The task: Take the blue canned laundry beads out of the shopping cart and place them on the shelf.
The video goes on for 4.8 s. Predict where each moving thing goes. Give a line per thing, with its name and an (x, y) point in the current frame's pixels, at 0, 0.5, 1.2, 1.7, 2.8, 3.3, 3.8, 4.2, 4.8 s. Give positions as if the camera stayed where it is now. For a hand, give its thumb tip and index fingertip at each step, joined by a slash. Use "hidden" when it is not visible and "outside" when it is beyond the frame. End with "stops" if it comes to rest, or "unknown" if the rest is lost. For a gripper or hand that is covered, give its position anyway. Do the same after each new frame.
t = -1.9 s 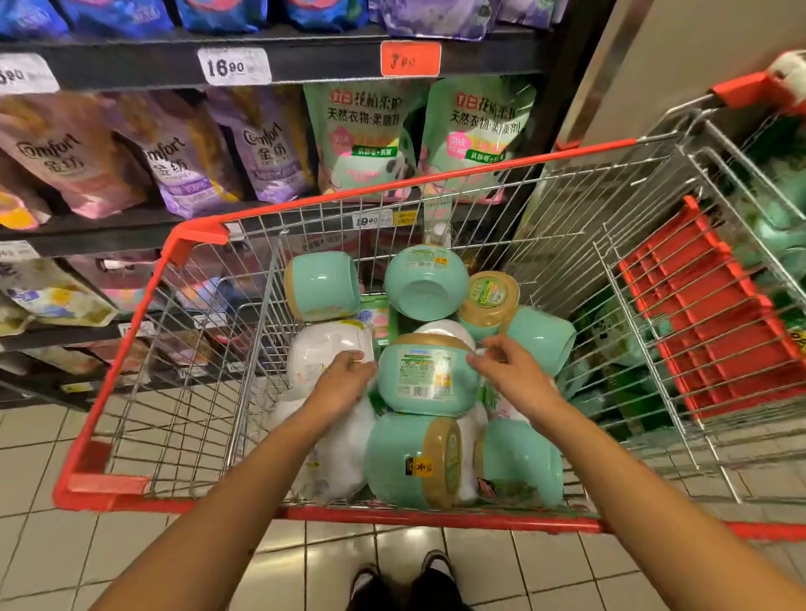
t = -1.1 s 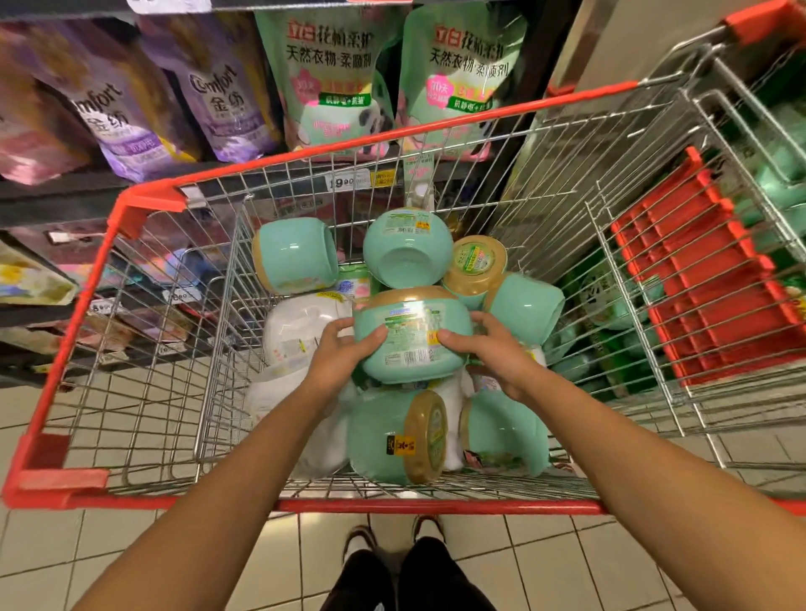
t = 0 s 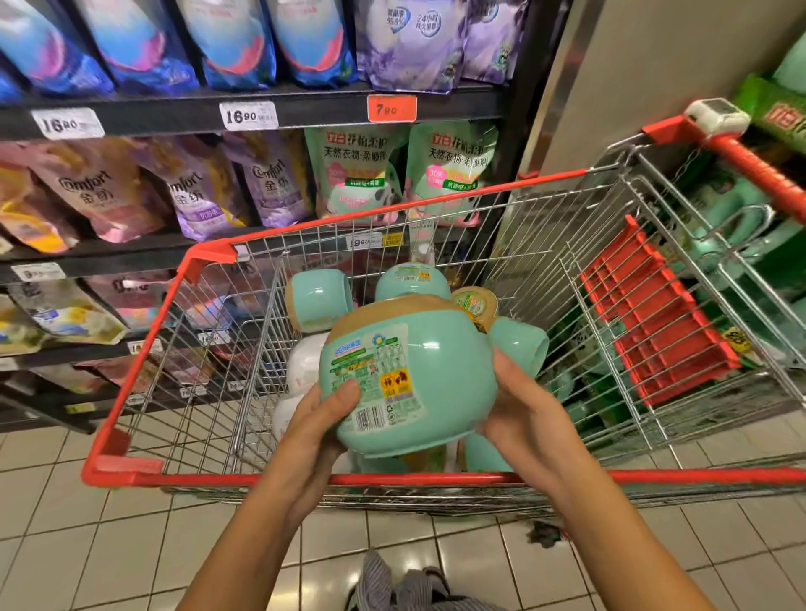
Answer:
teal laundry bead tub with gold lid: (407, 375) (411, 377) (391, 372) (445, 376) outside outside outside outside outside
left hand: (364, 401)/(371, 370) (412, 389)/(392, 343) (369, 388)/(369, 359) (401, 356)/(409, 337) outside outside outside outside outside
right hand: (481, 361)/(452, 340) (436, 391)/(454, 341) (449, 372)/(451, 334) (489, 393)/(491, 343) outside outside outside outside outside

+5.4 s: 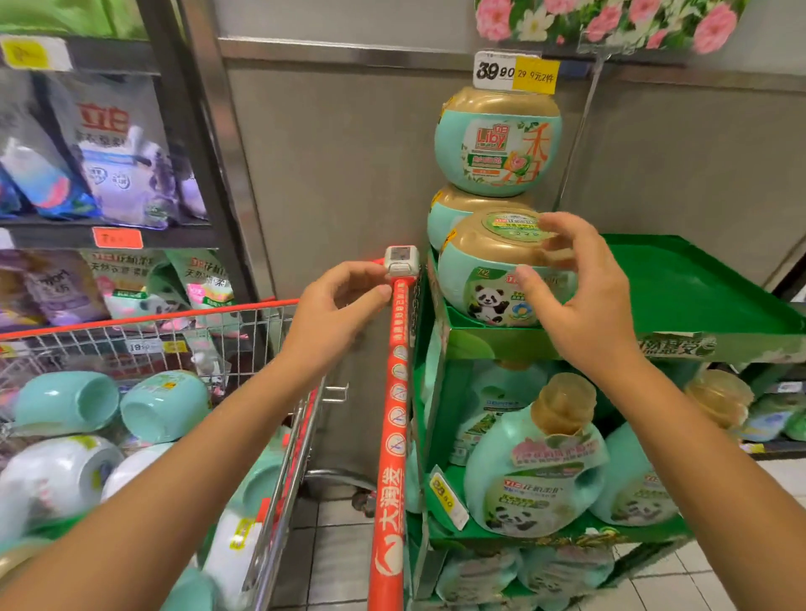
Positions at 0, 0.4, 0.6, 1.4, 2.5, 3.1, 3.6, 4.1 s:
teal laundry bead tub with gold lid: (262, 479) (262, 479) (262, 479) (252, 468) (41, 341) outside outside outside
left hand: (375, 296)/(378, 279) (150, 350)/(154, 340) (90, 376)/(96, 368) (238, 449)/(239, 458) outside/(31, 333) outside outside outside
right hand: (507, 269)/(528, 220) (276, 322)/(270, 310) (201, 367)/(200, 358) (266, 436)/(271, 448) (75, 322)/(130, 301) outside/(7, 261) outside/(28, 281) outside/(18, 278)

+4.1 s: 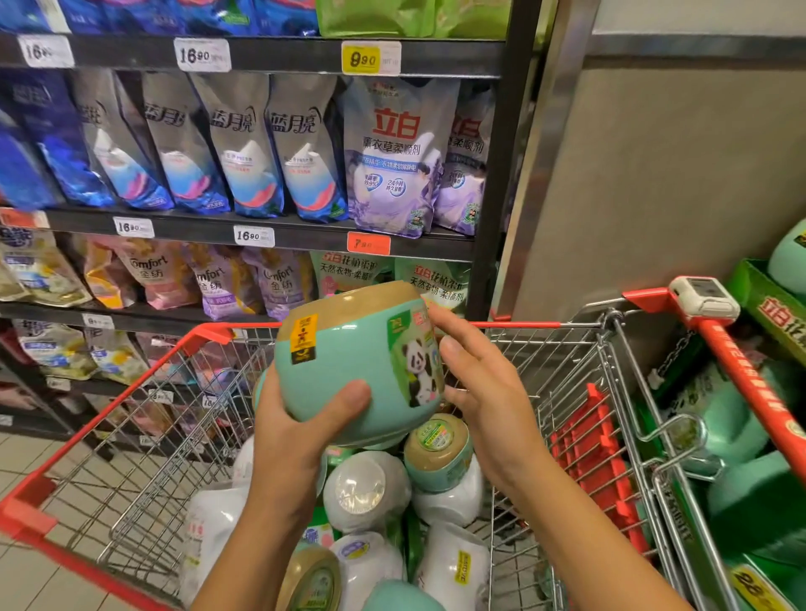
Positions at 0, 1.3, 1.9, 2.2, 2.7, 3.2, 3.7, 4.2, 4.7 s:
teal laundry bead tub with gold lid: (359, 365) outside outside outside outside outside outside outside outside
left hand: (375, 409)/(335, 340) outside outside outside outside outside outside outside outside
right hand: (432, 354)/(421, 311) outside outside outside outside outside outside outside outside

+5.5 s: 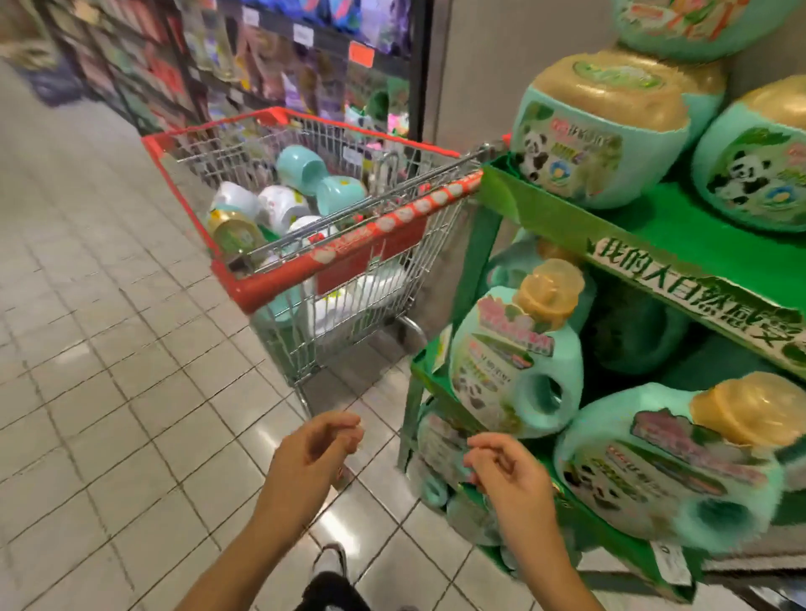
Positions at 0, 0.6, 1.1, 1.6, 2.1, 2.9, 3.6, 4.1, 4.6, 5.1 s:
teal laundry bead tub with gold lid: (236, 234) (236, 234) (236, 234) (236, 234) (236, 234) (234, 230) (226, 155) (221, 128) (220, 127) (174, 134)
left hand: (346, 439)/(355, 430) (11, 541)/(22, 528) outside/(2, 389) (69, 183)/(76, 178) (199, 162)/(204, 158) (210, 221)/(252, 212) (224, 131)/(239, 145) (206, 98)/(224, 112) (196, 93)/(233, 120) (168, 92)/(217, 130)
right hand: (462, 458)/(455, 453) (203, 470)/(187, 464) (116, 352)/(99, 345) (132, 166)/(119, 152) (258, 196)/(263, 193) (245, 244)/(261, 236) (242, 137)/(255, 151) (245, 119)/(260, 133) (242, 112)/(263, 134) (172, 127)/(216, 157)

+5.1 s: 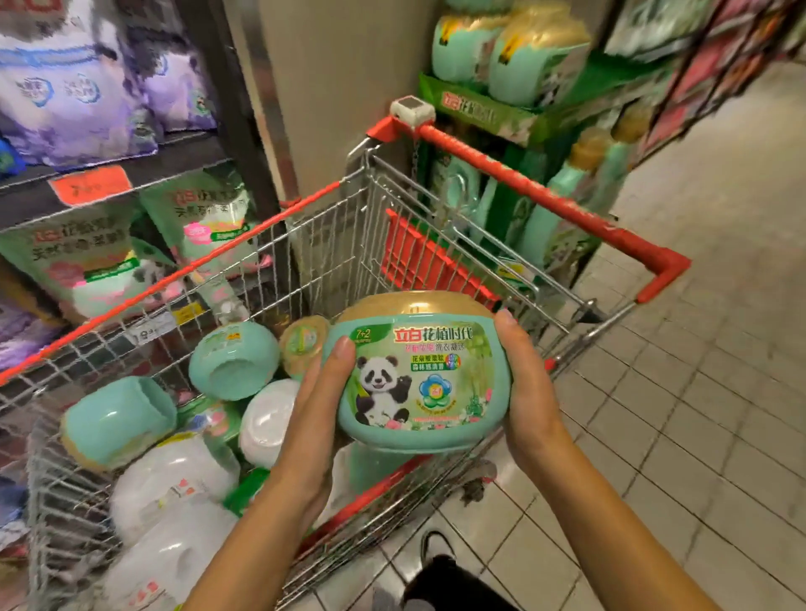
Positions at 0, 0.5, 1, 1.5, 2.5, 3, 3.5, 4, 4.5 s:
teal laundry bead tub with gold lid: (417, 372) (771, 398) outside (780, 171) (646, 22) (613, 43) (621, 38) (611, 40) (636, 30)
left hand: (354, 352)/(368, 335) (725, 320)/(693, 332) outside (761, 143)/(718, 163) (649, 43)/(587, 16) (603, 76)/(562, 38) (609, 70)/(582, 47) (595, 73)/(576, 49) (617, 85)/(620, 75)
right hand: (493, 315)/(454, 322) outside outside outside/(771, 165) (668, 39)/(626, 1) (631, 64)/(601, 18) (635, 60)/(605, 25) (618, 63)/(600, 29) (657, 48)/(657, 38)

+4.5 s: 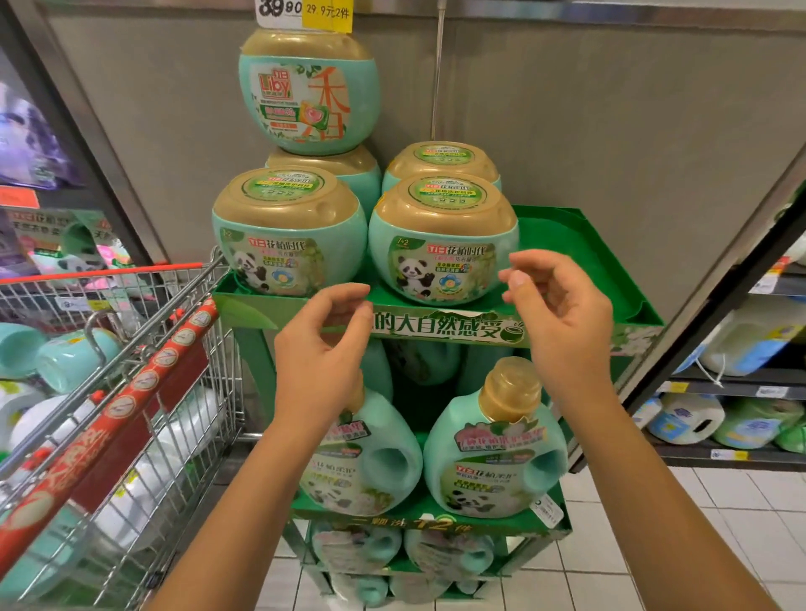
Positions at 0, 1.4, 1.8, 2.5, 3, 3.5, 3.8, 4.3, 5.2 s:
teal laundry bead tub with gold lid: (18, 350) (18, 350) (18, 350) (18, 350) (18, 350) (18, 350) (7, 355) (4, 359) outside
right hand: (508, 286)/(504, 268) outside outside outside outside outside (16, 325)/(22, 337) outside outside

